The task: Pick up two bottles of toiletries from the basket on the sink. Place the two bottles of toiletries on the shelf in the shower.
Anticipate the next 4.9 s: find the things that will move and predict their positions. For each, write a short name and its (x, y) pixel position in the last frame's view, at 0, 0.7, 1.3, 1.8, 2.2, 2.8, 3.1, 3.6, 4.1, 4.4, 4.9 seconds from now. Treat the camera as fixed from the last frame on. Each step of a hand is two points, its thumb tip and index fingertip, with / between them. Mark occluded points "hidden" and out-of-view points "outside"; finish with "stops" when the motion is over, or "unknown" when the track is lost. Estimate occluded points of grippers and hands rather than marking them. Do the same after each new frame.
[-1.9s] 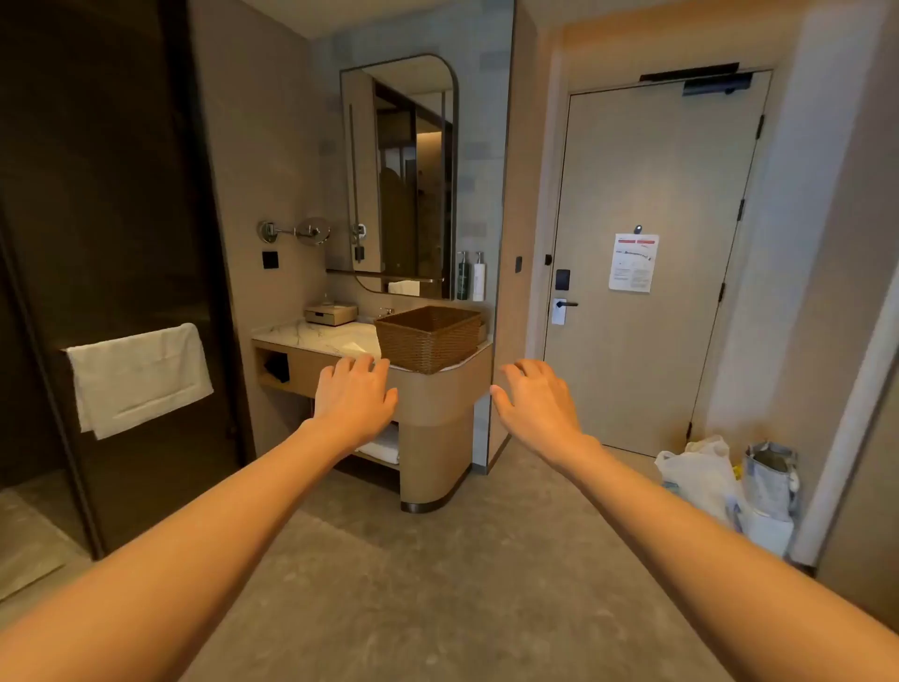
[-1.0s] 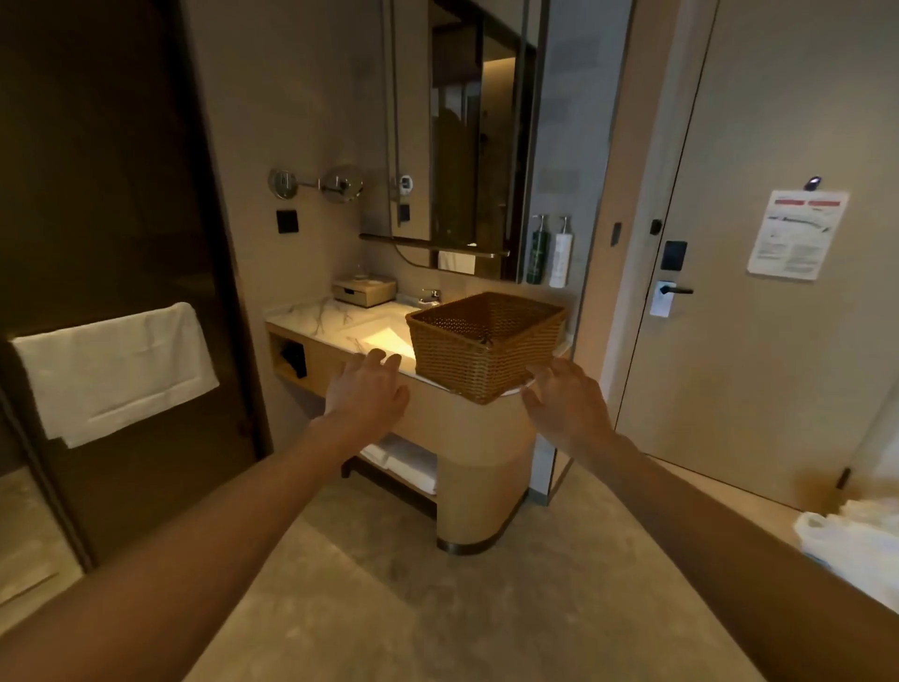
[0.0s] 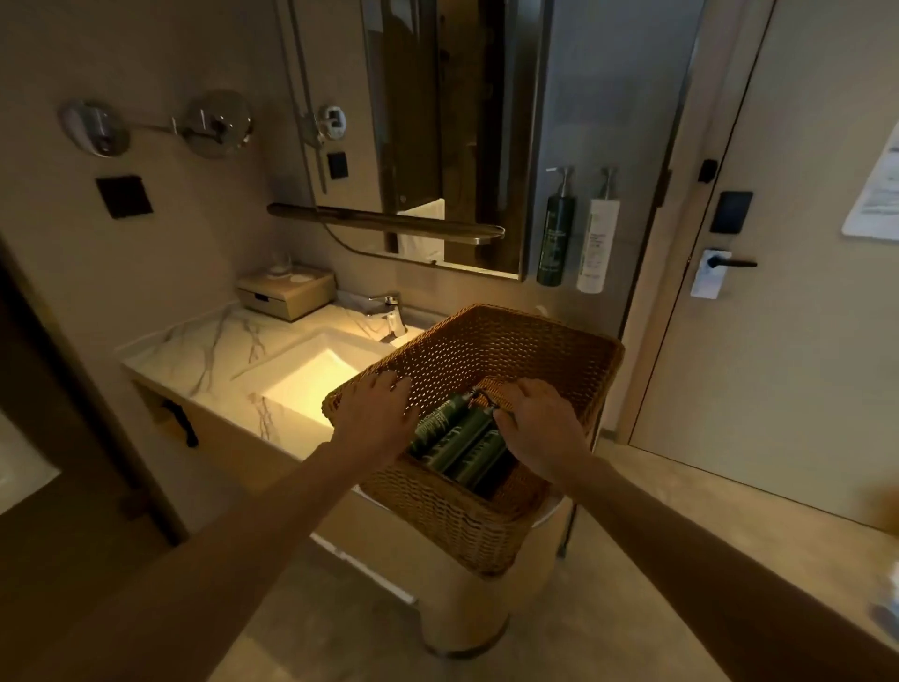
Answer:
dark green body cleanser pump bottle: (435, 423) (428, 434) (448, 416) (420, 333) (396, 332) (390, 326) (354, 361) outside hidden hidden hidden
dark green body cleanser pump bottle: (458, 440) (458, 440) (458, 440) (444, 443) (440, 429) (447, 305) (459, 336) (22, 505) outside outside outside
left hand: (418, 405)/(409, 378) (449, 417)/(450, 392) (469, 400)/(467, 369) (435, 318)/(429, 281) (409, 315)/(402, 283) (404, 307)/(383, 266) (371, 341)/(332, 284) outside unknown
right hand: (496, 405)/(500, 385) (475, 381)/(489, 370) (492, 399)/(508, 391) (442, 427)/(466, 427) (436, 414)/(462, 412) (455, 306)/(477, 277) (453, 336)/(474, 289) (30, 497)/(80, 404) outside outside outside

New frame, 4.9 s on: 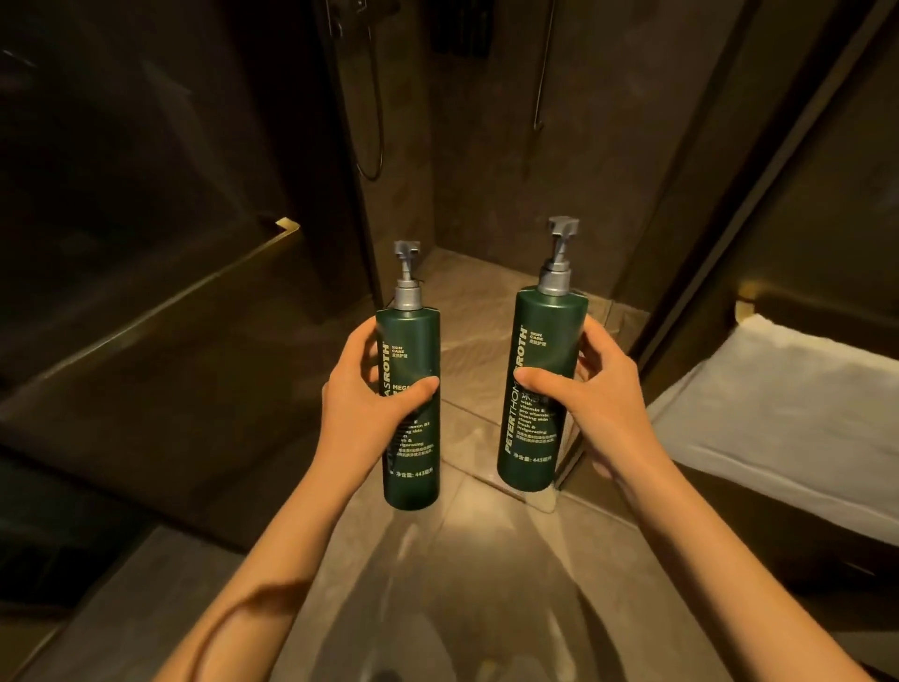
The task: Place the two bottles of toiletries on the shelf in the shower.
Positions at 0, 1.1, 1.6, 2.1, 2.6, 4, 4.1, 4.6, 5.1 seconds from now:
dark green body cleanser pump bottle: (409, 398) (464, 33) outside outside outside outside outside outside hidden
dark green body cleanser pump bottle: (541, 380) (521, 15) outside outside outside outside outside outside hidden
left hand: (439, 383)/(394, 314) (476, 29)/outside outside outside outside outside outside outside (428, 125)/(418, 128)
right hand: (516, 369)/(550, 307) (511, 20)/outside outside outside outside outside outside outside (400, 94)/(385, 105)

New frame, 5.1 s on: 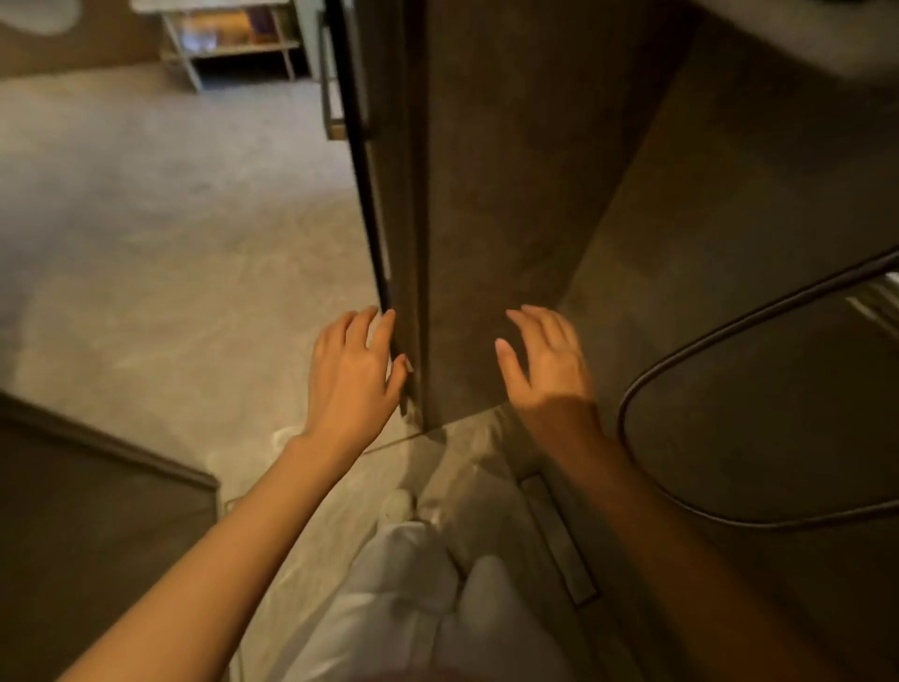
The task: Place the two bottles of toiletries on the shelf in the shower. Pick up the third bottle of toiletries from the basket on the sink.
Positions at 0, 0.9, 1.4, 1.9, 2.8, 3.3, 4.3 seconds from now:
left hand: (400, 360)/(386, 318) (45, 310)/(20, 288) (28, 165)/(13, 160) outside outside outside outside
right hand: (503, 340)/(511, 318) (95, 268)/(112, 250) (87, 130)/(99, 126) outside outside outside outside

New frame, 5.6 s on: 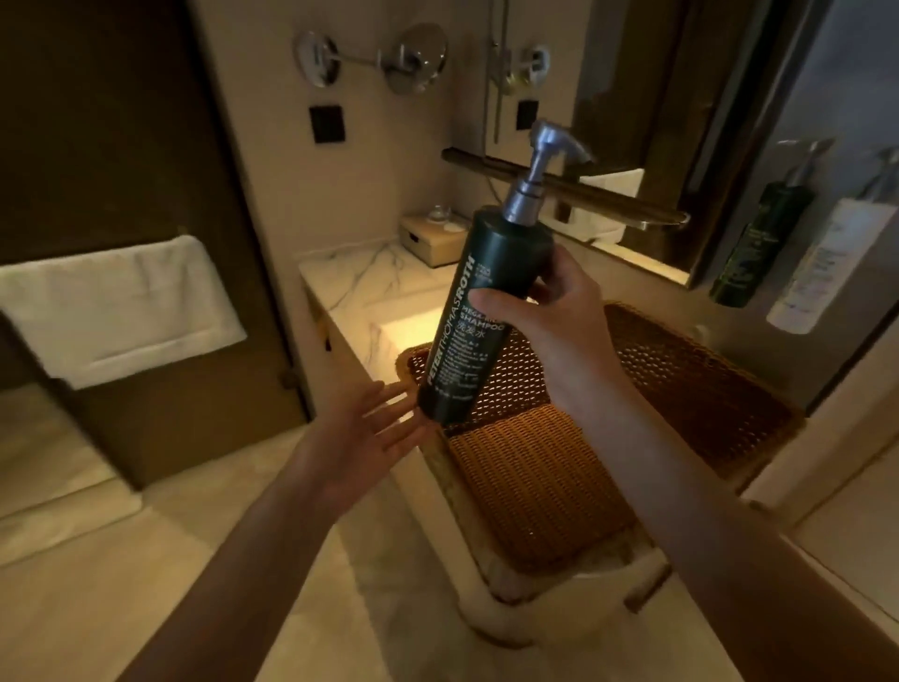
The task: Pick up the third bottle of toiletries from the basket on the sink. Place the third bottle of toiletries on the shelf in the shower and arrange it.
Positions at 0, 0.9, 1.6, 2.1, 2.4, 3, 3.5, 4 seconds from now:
dark green shampoo pump bottle: (485, 305) outside outside outside outside outside outside outside
left hand: (390, 387)/(417, 386) outside outside outside outside outside outside outside
right hand: (470, 297)/(499, 244) outside outside outside outside outside outside outside

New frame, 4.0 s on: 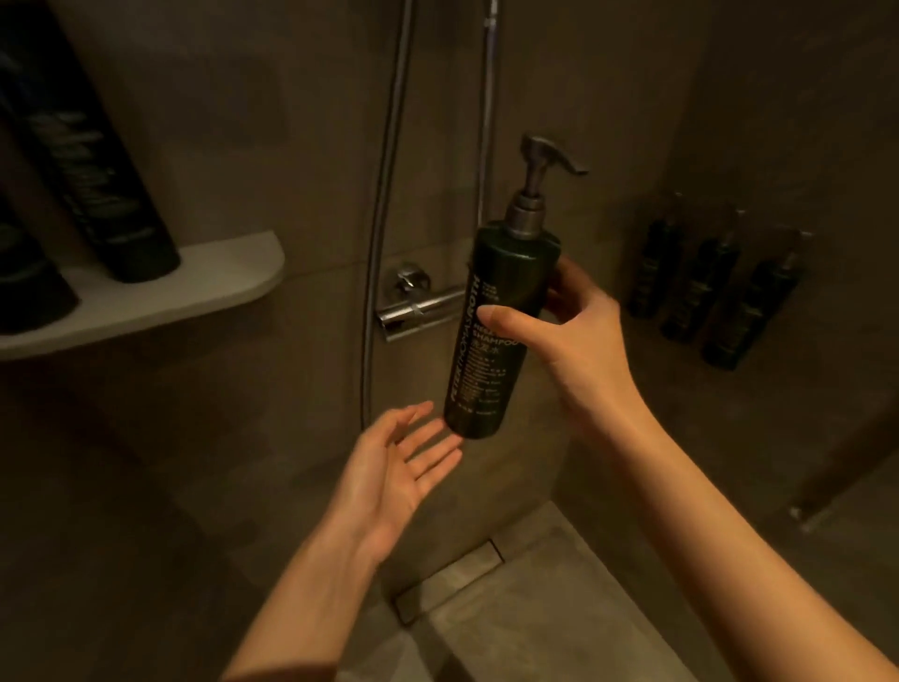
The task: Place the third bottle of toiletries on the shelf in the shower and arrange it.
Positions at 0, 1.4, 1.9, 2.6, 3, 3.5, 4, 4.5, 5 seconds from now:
dark green body cleanser pump bottle: (20, 274) (20, 274) (20, 274) outside outside outside outside outside outside
dark green body cleanser pump bottle: (81, 148) (81, 148) (81, 148) (72, 131) (68, 149) (68, 151) (64, 154) (46, 155) (48, 156)
dark green shampoo pump bottle: (500, 318) (211, 129) stops
left hand: (417, 412)/(440, 403) (231, 213)/(211, 194) (229, 212)/(191, 181) (39, 223)/outside outside (20, 207)/outside outside outside outside
right hand: (481, 309)/(513, 252) (174, 83)/(172, 23) (198, 144)/(211, 74) (59, 202)/(98, 94) (50, 207)/(109, 114) (52, 213)/(104, 124) (52, 210)/(93, 124) (37, 209)/(78, 130) (29, 201)/(80, 137)

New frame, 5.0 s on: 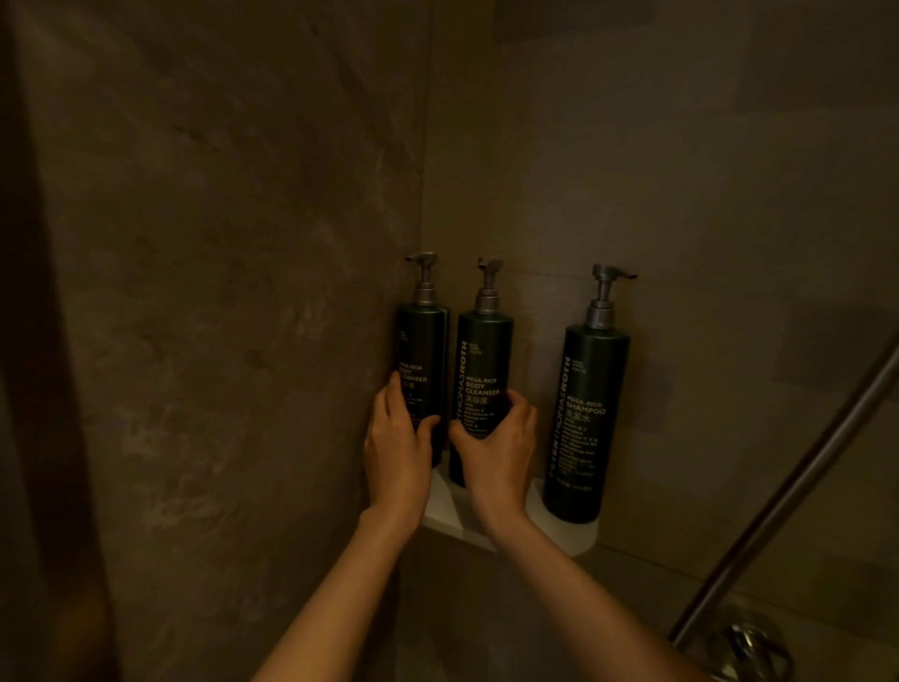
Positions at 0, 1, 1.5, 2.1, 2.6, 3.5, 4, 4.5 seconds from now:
dark green shampoo pump bottle: (584, 413) (585, 411) (574, 408) (569, 405) (561, 402) (569, 405) stops
left hand: (431, 414)/(396, 367) (498, 421)/(448, 370) (500, 425)/(454, 373) (500, 431)/(455, 376) (502, 431)/(454, 375) (500, 434)/(458, 380) stops
right hand: (453, 419)/(502, 387) (560, 433)/(626, 376) (547, 428)/(605, 389) (541, 443)/(595, 403) stops

